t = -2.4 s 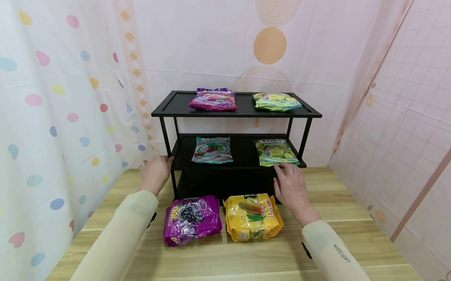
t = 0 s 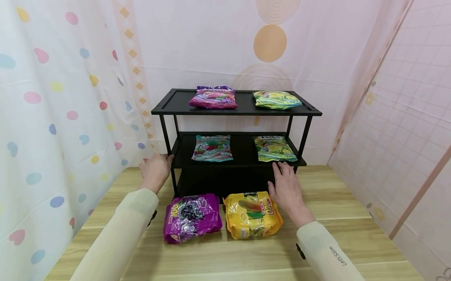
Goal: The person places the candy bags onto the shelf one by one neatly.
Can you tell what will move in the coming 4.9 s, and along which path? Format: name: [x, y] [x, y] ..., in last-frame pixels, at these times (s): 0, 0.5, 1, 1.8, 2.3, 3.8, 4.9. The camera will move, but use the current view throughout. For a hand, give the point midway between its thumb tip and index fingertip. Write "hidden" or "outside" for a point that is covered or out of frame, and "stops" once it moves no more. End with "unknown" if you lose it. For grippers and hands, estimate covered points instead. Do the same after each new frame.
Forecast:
right hand: [260, 171] [260, 175] [253, 186] [225, 210] [225, 212] [241, 221] [260, 216]

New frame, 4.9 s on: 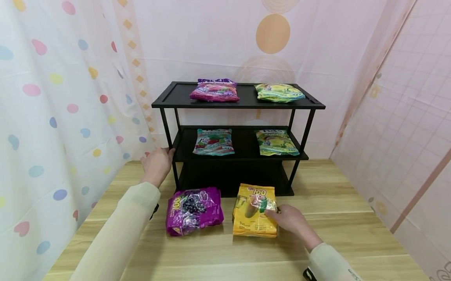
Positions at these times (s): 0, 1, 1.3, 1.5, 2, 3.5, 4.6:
yellow mango candy bag: [255, 210] [254, 210] [254, 209] [253, 208] [256, 207] [269, 193] [270, 191]
right hand: [261, 210] [261, 211] [261, 207] [260, 205] [260, 200] [276, 185] [255, 204]

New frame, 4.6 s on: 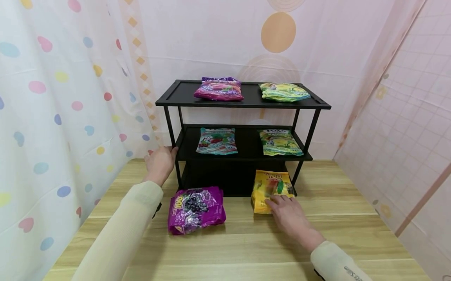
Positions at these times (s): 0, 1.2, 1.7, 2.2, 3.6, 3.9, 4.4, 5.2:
yellow mango candy bag: [273, 191] [275, 182] [275, 182] [275, 182] [274, 179] stops
right hand: [258, 204] [264, 193] [265, 199] [264, 200] stops

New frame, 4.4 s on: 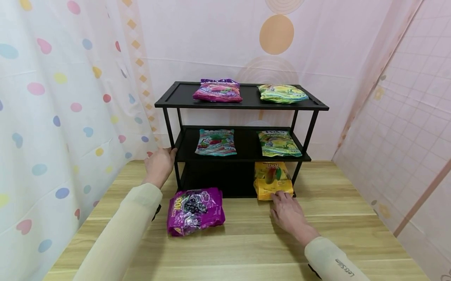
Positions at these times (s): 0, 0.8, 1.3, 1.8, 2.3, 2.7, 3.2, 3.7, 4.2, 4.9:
right hand: [260, 201] [260, 201] [260, 201] [260, 201] [260, 200] [259, 200] [259, 200] [258, 199] [259, 201] [278, 186]

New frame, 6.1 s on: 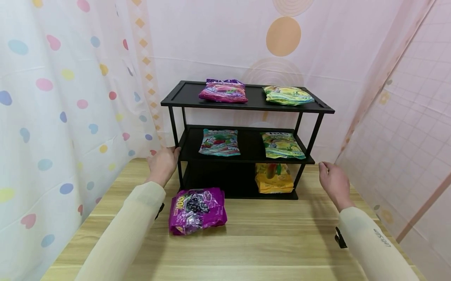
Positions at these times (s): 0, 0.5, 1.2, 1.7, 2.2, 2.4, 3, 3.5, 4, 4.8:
left hand: [168, 152] [168, 151] [168, 152] [169, 150] [162, 154] [159, 162] [175, 193] [187, 191] [187, 197] [177, 206]
right hand: [310, 162] [301, 155] [298, 152] stops

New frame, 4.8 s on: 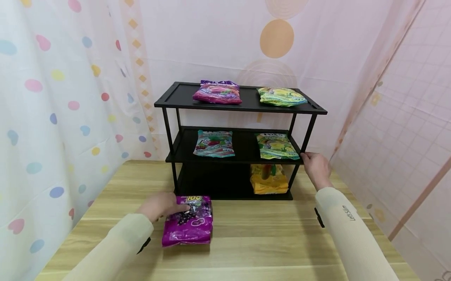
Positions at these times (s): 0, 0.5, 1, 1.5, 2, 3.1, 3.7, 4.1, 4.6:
purple blackcurrant candy bag: [188, 219] [190, 217] [192, 218] [194, 216] [197, 211] [194, 191] [195, 191] [195, 191] [196, 184]
left hand: [171, 208] [173, 203] [173, 210] [173, 206] [177, 200] [169, 186] [184, 197] [184, 198] [183, 192]

